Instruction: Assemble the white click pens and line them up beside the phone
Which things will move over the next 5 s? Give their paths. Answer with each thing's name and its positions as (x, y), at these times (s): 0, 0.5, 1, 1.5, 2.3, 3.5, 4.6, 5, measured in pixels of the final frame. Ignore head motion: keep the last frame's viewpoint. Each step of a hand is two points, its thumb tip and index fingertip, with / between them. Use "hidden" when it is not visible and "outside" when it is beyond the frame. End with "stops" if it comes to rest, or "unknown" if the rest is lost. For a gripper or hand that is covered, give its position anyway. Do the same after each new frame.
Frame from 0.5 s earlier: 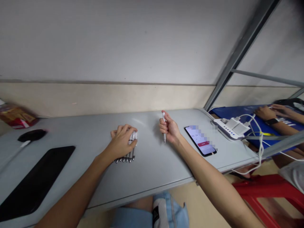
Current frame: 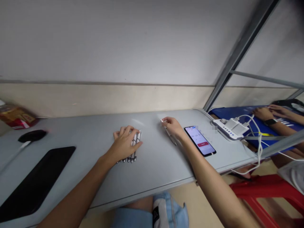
white click pen with grey grip: (169, 132) (171, 139) (176, 146) stops
white click pen with grey grip: (137, 145) (137, 144) (140, 144) (144, 140) (143, 133) (144, 132) (139, 128) (143, 128)
left hand: (140, 142)/(140, 135) (141, 141)/(137, 139) (143, 145)/(135, 148) (145, 143)/(140, 146) (136, 135)/(137, 139) (138, 134)/(139, 135) (135, 132)/(139, 130) (135, 133)/(139, 132)
right hand: (162, 123)/(161, 123) (167, 130)/(166, 129) (168, 132)/(167, 130) (156, 135)/(150, 124) (151, 127)/(155, 137) (151, 134)/(150, 129) (159, 123)/(157, 120) (157, 128)/(152, 126)

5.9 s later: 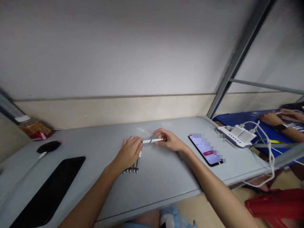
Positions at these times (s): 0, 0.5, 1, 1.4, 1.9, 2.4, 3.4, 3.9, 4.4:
white click pen with grey grip: (147, 141) (147, 142) (147, 142) (147, 142) (148, 140) (175, 132) (178, 136) (180, 146) (180, 149)
left hand: (143, 144)/(144, 146) (143, 144)/(144, 146) (143, 144)/(144, 145) (143, 144)/(144, 147) (142, 143)/(143, 145) (139, 148)/(141, 144) (139, 147)/(141, 145) (144, 149)/(146, 150) (145, 150)/(145, 149)
right hand: (155, 143)/(153, 136) (157, 136)/(159, 146) (156, 145)/(155, 139) (155, 144)/(154, 141) (156, 137)/(156, 144) (174, 121)/(173, 116) (173, 125)/(172, 125) (175, 136)/(174, 135) (176, 138)/(174, 139)

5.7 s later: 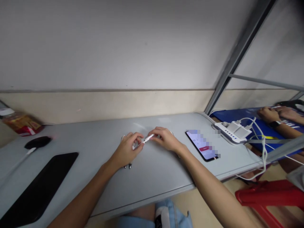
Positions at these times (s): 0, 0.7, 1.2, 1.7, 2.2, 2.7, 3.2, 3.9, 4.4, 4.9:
white click pen with grey grip: (143, 142) (143, 138) (141, 136) (143, 137) (143, 137) (144, 135) (144, 134) (143, 137) stops
left hand: (143, 143)/(143, 140) (137, 139)/(138, 144) (139, 139)/(138, 144) (139, 140)/(139, 140) (140, 140)/(140, 141) (137, 139)/(139, 141) (136, 138)/(140, 137) (138, 140)/(140, 141) stops
right hand: (151, 139)/(148, 138) (151, 132)/(155, 142) (150, 137)/(149, 133) (154, 131)/(155, 139) (153, 135)/(152, 135) (160, 135)/(155, 134) (162, 132)/(157, 130) (151, 137)/(151, 142) (153, 135)/(155, 140) (153, 137)/(155, 138)

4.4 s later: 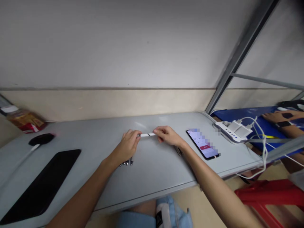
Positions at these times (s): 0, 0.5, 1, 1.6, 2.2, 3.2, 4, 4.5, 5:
white click pen with grey grip: (144, 135) (144, 136) (145, 136) (146, 138) (152, 129) (169, 129) (169, 137) (171, 142) (174, 145)
left hand: (140, 137)/(142, 137) (140, 138)/(141, 137) (141, 138)/(142, 138) (139, 139)/(141, 144) (141, 137)/(143, 134) (135, 139)/(136, 138) (137, 141)/(137, 138) stops
right hand: (154, 133)/(156, 138) (154, 135)/(156, 136) (154, 134)/(155, 138) (155, 136)/(155, 143) (157, 127)/(156, 130) (168, 118)/(166, 113) (164, 127)/(164, 127) (167, 132)/(165, 130) (173, 130)/(170, 128)

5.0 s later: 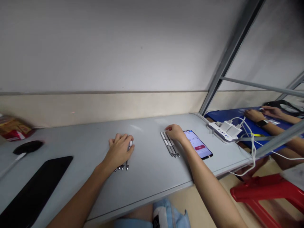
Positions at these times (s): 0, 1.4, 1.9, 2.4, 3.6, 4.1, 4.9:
white click pen with grey grip: (129, 155) (141, 138) (138, 139) (140, 138) (143, 136) stops
left hand: (133, 145)/(133, 144) (139, 142)/(140, 141) (130, 142)/(133, 146) (136, 140)/(136, 144) (136, 141)/(141, 138) (134, 140)/(138, 140) (138, 141)/(140, 141)
right hand: (168, 132)/(165, 131) (149, 135)/(151, 139) (148, 137)/(149, 141) (148, 138)/(147, 135) (155, 136)/(150, 135) (155, 135)/(150, 133) (148, 137)/(150, 145)

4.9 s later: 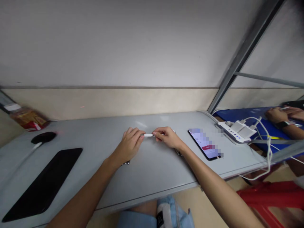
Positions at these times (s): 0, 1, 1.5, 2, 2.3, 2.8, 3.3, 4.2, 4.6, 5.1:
white click pen with grey grip: (148, 135) (149, 131) (149, 133) (154, 127) (171, 130) (172, 129) (171, 128) (170, 143) stops
white click pen with grey grip: hidden (132, 150) (132, 150) (132, 150) (132, 150) (132, 150) (132, 150) (132, 150) (132, 150) (138, 146)
left hand: (143, 137)/(146, 137) (141, 134)/(140, 130) (138, 133)/(139, 136) (143, 136)/(143, 132) (137, 135)/(137, 134) (133, 136)/(133, 134) (136, 138)/(133, 134) (138, 138)/(135, 136) (136, 138)/(133, 139) (140, 144)/(138, 143)
right hand: (154, 134)/(156, 141) (155, 130)/(156, 136) (154, 132)/(159, 139) (160, 125)/(159, 124) (169, 117)/(166, 116) (170, 117)/(168, 114) (170, 117)/(167, 114) (164, 133)/(164, 131) (166, 128)/(166, 126) (163, 129)/(161, 127)

